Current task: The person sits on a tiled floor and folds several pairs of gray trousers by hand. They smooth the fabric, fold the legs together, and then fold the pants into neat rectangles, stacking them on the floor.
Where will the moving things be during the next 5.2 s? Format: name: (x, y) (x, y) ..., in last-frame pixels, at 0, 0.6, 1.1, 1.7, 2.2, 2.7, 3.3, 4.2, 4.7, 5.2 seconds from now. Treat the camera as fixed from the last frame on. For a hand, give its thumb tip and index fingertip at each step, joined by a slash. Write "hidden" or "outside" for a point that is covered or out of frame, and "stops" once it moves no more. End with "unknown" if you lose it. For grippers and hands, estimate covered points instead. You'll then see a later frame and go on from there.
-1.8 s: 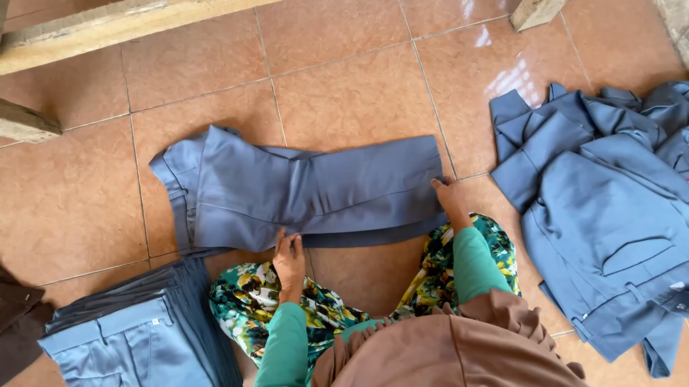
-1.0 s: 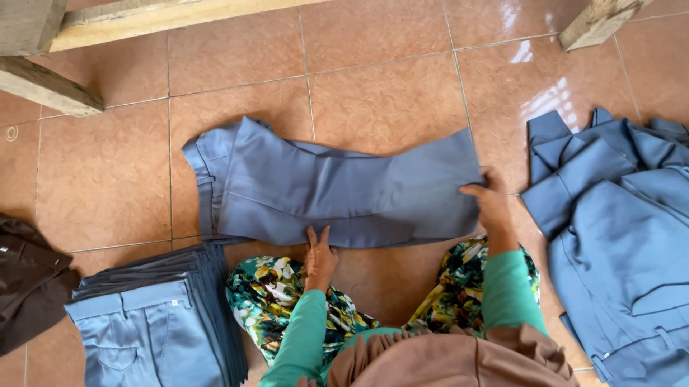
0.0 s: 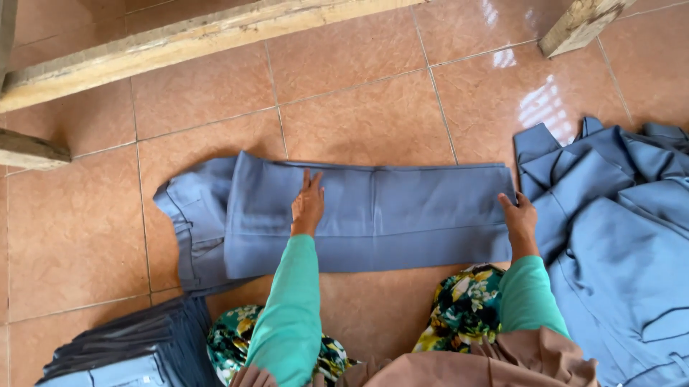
gray-blue trousers: (334, 220) (318, 224) (318, 224) (321, 222) (318, 220) (334, 219) (326, 220) (320, 223) (379, 249) (343, 248)
left hand: (320, 190)/(321, 175) (262, 196)/(253, 176) (306, 181)/(303, 179) (306, 175)/(303, 176) (356, 227)/(352, 213) (383, 235)/(372, 219) (393, 214)/(400, 214) (327, 267)/(323, 248) (413, 296)/(414, 276) (301, 270)/(293, 267)
right hand: (503, 192)/(518, 191) (476, 208)/(491, 199) (470, 189)/(470, 174) (472, 177)/(477, 170) (467, 226)/(497, 213) (517, 214)/(513, 199) (402, 213)/(419, 189) (441, 243)/(446, 229) (439, 276)/(449, 231) (351, 286)/(354, 262)

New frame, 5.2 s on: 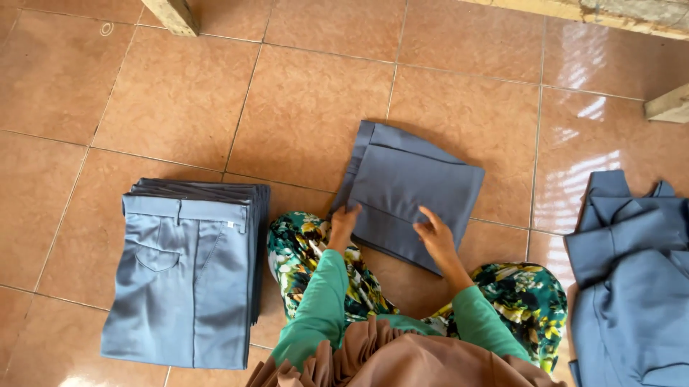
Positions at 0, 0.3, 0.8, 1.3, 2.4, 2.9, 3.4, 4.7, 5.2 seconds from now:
gray-blue trousers: (409, 196) (408, 190) (416, 190) (407, 192) (412, 181) (382, 186) (141, 240) (170, 250) (172, 249)
left hand: (356, 204)/(349, 200) (348, 207)/(342, 197) (374, 222)/(352, 213) (387, 220)/(372, 221) (409, 227)/(392, 226) (353, 200)/(344, 185) (135, 313)/(107, 300) (172, 311)/(144, 311) (175, 319)/(132, 332)
right hand: (413, 223)/(421, 208) (431, 250)/(439, 229) (439, 250)/(459, 223) (447, 250)/(448, 220) (431, 225)/(429, 228) (454, 164)/(455, 159) (222, 145)/(231, 124) (224, 203)/(229, 182) (240, 199)/(239, 183)

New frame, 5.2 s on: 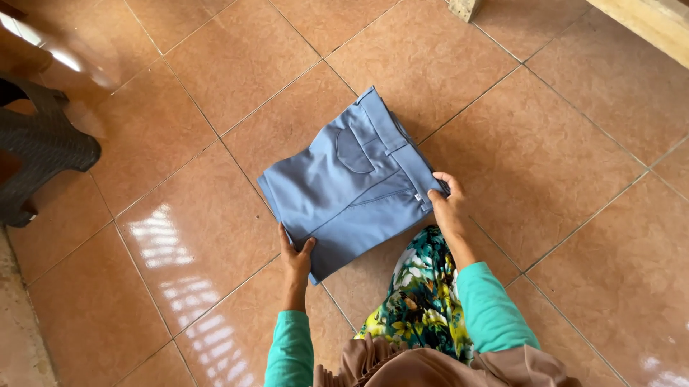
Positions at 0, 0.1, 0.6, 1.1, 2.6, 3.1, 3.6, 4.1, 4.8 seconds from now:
gray-blue trousers: (347, 185) (345, 186) (354, 167) stops
left hand: (312, 238)/(277, 223) (310, 239)/(274, 225) (378, 195)/(368, 171) (398, 193)/(391, 167) (591, 305)/(606, 280) (661, 385)/(688, 366) outside outside outside
right hand: (429, 187)/(436, 173) (425, 187)/(431, 173) (402, 185)/(403, 163) (404, 189)/(408, 164) (605, 305)/(640, 300) outside outside outside outside

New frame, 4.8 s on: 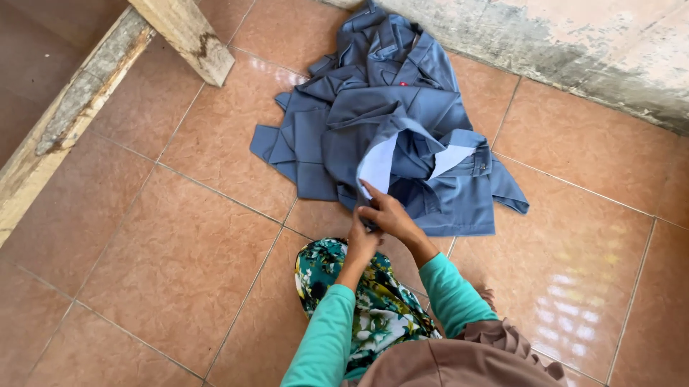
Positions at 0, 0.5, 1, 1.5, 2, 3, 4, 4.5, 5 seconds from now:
gray-blue trousers: (398, 156) (390, 158) (384, 161) (379, 155) (354, 167) (344, 180) (265, 263) (255, 274) (199, 353)
left hand: (387, 223)/(362, 201) (326, 216)/(318, 213) (319, 208)/(305, 195) (279, 225)/(269, 212) (252, 269)/(236, 280) (249, 267)/(252, 277) outside (185, 367)/(218, 356) outside
right hand: (360, 211)/(360, 181) (448, 165)/(460, 141) (391, 152)/(384, 135) (293, 157)/(285, 142) (274, 256)/(256, 237) (278, 283)/(257, 278) (261, 322)/(262, 323) (256, 323)/(248, 325) (265, 329)/(262, 330)

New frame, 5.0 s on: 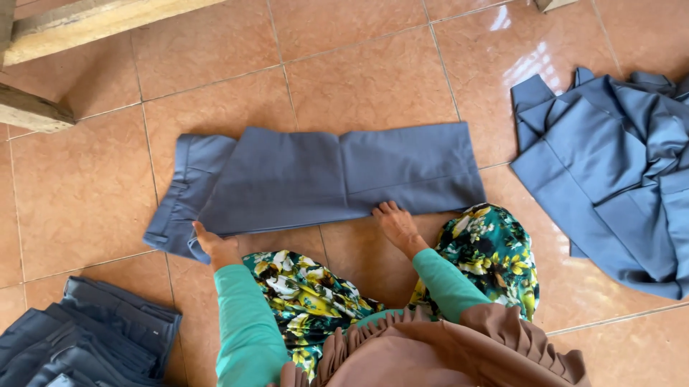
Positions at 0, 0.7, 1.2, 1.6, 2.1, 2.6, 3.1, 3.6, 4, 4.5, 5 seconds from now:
gray-blue trousers: (323, 183) (311, 186) (286, 155) (301, 188) (300, 189) (301, 190) (311, 191) (361, 193) (304, 198) (316, 199) (325, 195)
left hand: (196, 217)/(209, 226) (321, 197)/(319, 210) (243, 150)/(256, 149) (298, 207)/(297, 220) (318, 220)/(311, 234) (316, 222)/(313, 234) (338, 221)/(346, 243) (430, 224)/(429, 207) (329, 193)/(346, 191) (329, 224)/(317, 215) (335, 235)/(332, 216)
right hand: (379, 217)/(376, 214) (450, 188)/(469, 174) (444, 106)/(460, 82) (441, 191)/(445, 179) (454, 198)/(450, 185) (443, 192)/(460, 182) (476, 165)/(483, 162) (544, 142)/(545, 130) (363, 195)/(368, 173) (431, 196)/(444, 181) (430, 186)/(436, 169)

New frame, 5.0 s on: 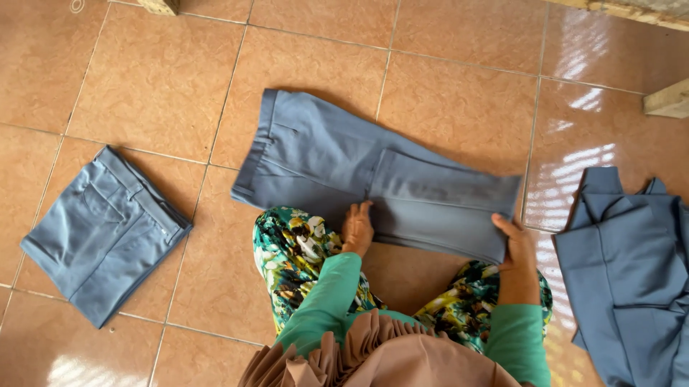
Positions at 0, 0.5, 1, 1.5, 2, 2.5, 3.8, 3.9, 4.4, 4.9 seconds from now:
gray-blue trousers: (377, 183) (419, 179) (402, 180) (403, 185) (400, 184) (400, 184) (400, 184) (401, 187) (405, 194) (377, 209)
left hand: (366, 223)/(371, 204) (428, 215)/(430, 212) (343, 182)/(337, 185) (331, 209)/(325, 192) (369, 201)/(365, 182) (365, 197)/(363, 178) (364, 198)/(358, 177) (360, 200)/(340, 177) (368, 219)/(345, 209) (355, 223)/(341, 219)
right hand: (490, 216)/(498, 205) (457, 186)/(476, 163) (417, 221)/(426, 204) (448, 238)/(470, 217) (378, 219)/(380, 200) (440, 168)/(455, 151) (433, 228)/(443, 207) (432, 233)/(444, 208) (418, 264)/(434, 226) (422, 263)/(420, 233)

